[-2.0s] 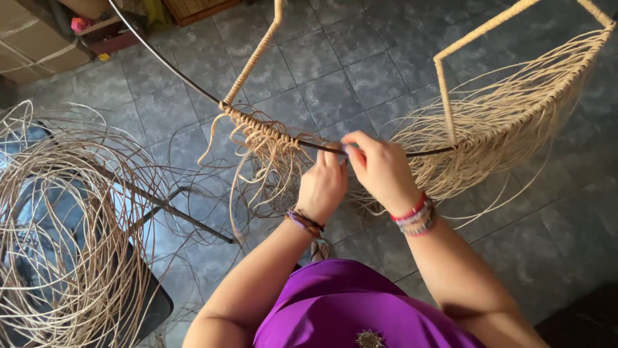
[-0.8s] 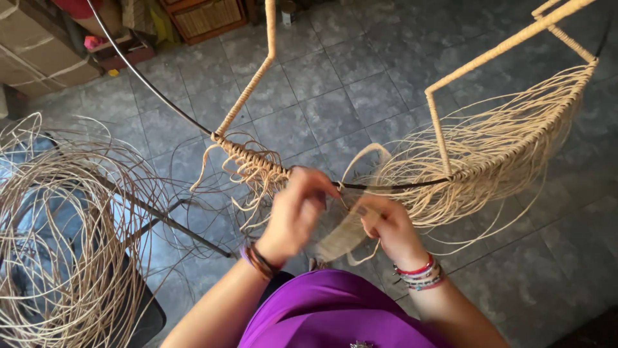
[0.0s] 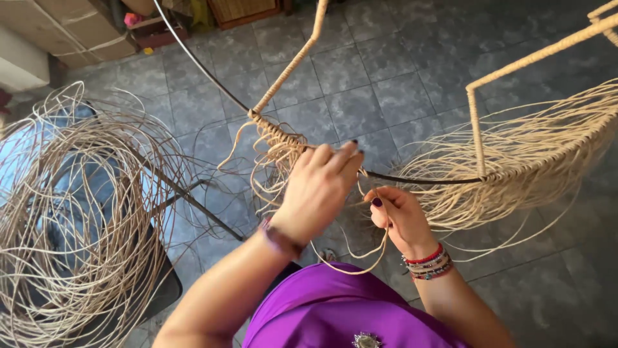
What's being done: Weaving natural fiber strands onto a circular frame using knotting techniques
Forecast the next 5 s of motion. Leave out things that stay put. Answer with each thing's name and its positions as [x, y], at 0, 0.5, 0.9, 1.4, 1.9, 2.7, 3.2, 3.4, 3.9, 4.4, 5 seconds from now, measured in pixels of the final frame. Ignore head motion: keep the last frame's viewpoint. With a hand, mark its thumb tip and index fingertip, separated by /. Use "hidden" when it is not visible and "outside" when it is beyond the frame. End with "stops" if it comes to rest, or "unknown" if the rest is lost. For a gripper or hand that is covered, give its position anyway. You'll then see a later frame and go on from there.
tan fiber strand: [369, 189] [363, 184] [360, 185] [357, 187] [358, 188] [345, 184] [345, 182] [340, 183] [327, 202] [318, 188] hidden
left hand: [355, 174]/[361, 159] [354, 170]/[356, 164] [303, 162]/[305, 152] [349, 176]/[356, 158] [338, 207]/[349, 184] [329, 88]/[323, 127] [330, 89]/[335, 131] [320, 215]/[328, 224] [316, 238]/[316, 259] [333, 222]/[335, 225] [266, 233]/[279, 223]
right hand: [373, 200]/[367, 197] [372, 197]/[363, 194] [370, 202]/[361, 198] [367, 200]/[357, 194] [369, 202]/[356, 195] [352, 210]/[338, 221] [347, 213]/[334, 222] [339, 225]/[331, 227] [346, 199]/[346, 186] [329, 180]/[331, 177] [317, 206]/[310, 192]

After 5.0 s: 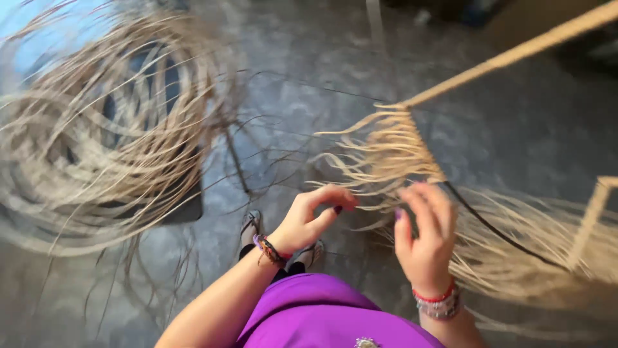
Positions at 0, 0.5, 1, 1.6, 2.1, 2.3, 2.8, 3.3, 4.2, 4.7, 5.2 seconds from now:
tan fiber strand: hidden hidden hidden [115, 155] [130, 106] [131, 136] [96, 125] [133, 124] [266, 248] [328, 330] outside
left hand: [338, 208]/[352, 205] [179, 193]/[187, 181] [94, 167]/[102, 154] [73, 108]/[73, 105] [165, 153]/[167, 146] [36, 91]/[46, 82] [1, 82]/[40, 92] [14, 66]/[59, 70] [244, 168]/[263, 185] [308, 214]/[318, 231] [352, 275]/[375, 288]
right hand: [405, 210]/[404, 193] [208, 203]/[195, 183] [183, 156]/[174, 141] [138, 172]/[162, 182] [125, 112]/[123, 127] [171, 157]/[176, 164] [139, 139]/[148, 157] [176, 144]/[176, 166] [282, 258]/[269, 262] [337, 338]/[320, 346] outside

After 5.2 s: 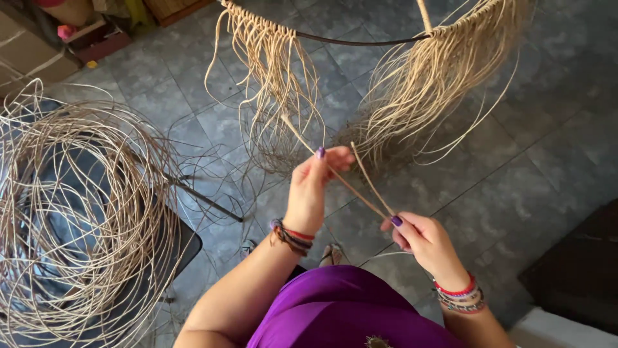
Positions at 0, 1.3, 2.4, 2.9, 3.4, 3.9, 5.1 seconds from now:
tan fiber strand: [386, 216] [396, 217] [389, 193] [364, 176] [336, 156] [299, 130] [321, 45]
left hand: [322, 151]/[348, 149] [407, 232]/[413, 191] [350, 215]/[348, 162] [310, 186]/[303, 188] [301, 162]/[306, 159] [244, 111]/[256, 108] [333, 96]/[323, 55]
right hand: [396, 218]/[389, 235] [410, 218]/[408, 222] [416, 196]/[413, 201] [419, 177]/[411, 179] [369, 157]/[359, 159] [354, 154]/[334, 145] [348, 45]/[345, 43]

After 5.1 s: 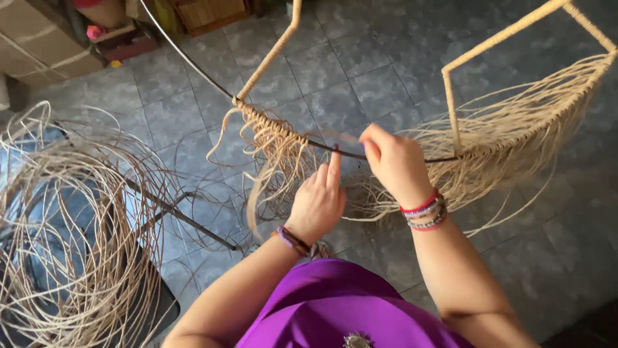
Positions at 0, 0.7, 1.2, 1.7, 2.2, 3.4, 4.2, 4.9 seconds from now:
tan fiber strand: [338, 137] [362, 185] [354, 182] [342, 181] [346, 173] [333, 176] [341, 185] [349, 189]
left hand: [343, 190]/[338, 151] [357, 200]/[358, 201] [319, 141]/[338, 135] [329, 181]/[322, 184] [324, 170]/[332, 140] [275, 162]/[277, 141] [257, 153]/[259, 149] [272, 167]/[277, 162]
right hand: [367, 144]/[364, 140] [363, 209]/[364, 205] [368, 188]/[364, 182] [357, 185]/[348, 184] [351, 186]/[340, 182] [349, 192]/[344, 186] [361, 192]/[353, 180] [368, 201]/[359, 185]

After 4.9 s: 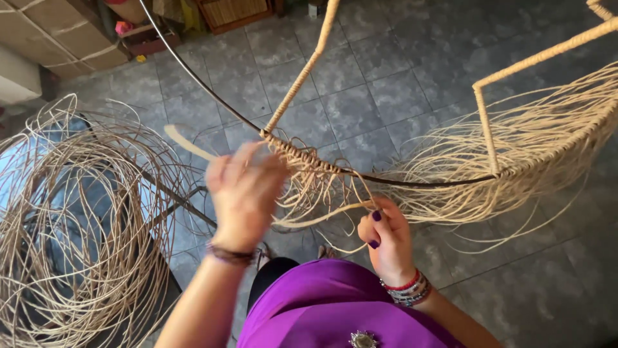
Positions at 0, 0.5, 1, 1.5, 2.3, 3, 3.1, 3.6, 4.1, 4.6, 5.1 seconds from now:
tan fiber strand: [357, 201] [364, 201] [350, 185] [349, 190] [336, 191] [342, 204] [339, 202] [338, 179] [345, 170] [356, 211] [356, 211]
left hand: [281, 174]/[286, 170] [349, 205]/[363, 187] [342, 137]/[345, 166] [325, 95]/[328, 129] [310, 197]/[327, 213] [298, 217]/[295, 242] [300, 219]/[297, 243] [326, 208]/[326, 216] [303, 202]/[306, 178] [141, 273]/[145, 262] [43, 302]/[47, 288]
right hand: [376, 214]/[368, 198] [372, 211]/[360, 198] [362, 204]/[359, 196] [360, 214]/[344, 212] [345, 227]/[334, 219] [343, 200]/[339, 182] [340, 196]/[334, 179] [332, 171]/[329, 163] [340, 162]/[329, 145] [194, 278]/[167, 270] [74, 304]/[50, 292]

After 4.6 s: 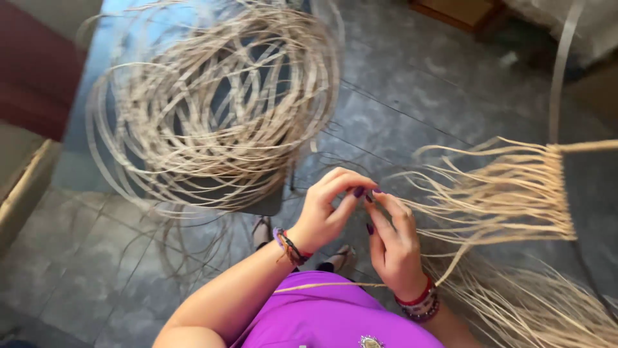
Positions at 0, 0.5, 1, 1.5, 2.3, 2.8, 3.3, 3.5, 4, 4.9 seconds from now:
tan fiber strand: hidden hidden hidden hidden [214, 75] [204, 125] [261, 142] [241, 126] [237, 199] [315, 260]
left hand: [358, 191]/[372, 187] [239, 135]/[248, 126] [257, 125]/[253, 99] [232, 90]/[225, 74] [199, 88]/[193, 57] [181, 93]/[196, 111] [193, 107]/[200, 123] [231, 156]/[229, 157] [195, 157]/[194, 162] [275, 236]/[272, 236]
right hand: [379, 226]/[368, 203] [261, 157]/[255, 134] [271, 109]/[263, 90] [264, 88]/[255, 70] [243, 40]/[227, 48] [227, 119]/[232, 126] [190, 133]/[194, 106] [180, 137]/[173, 130] [299, 184]/[285, 175] [350, 295]/[345, 277]

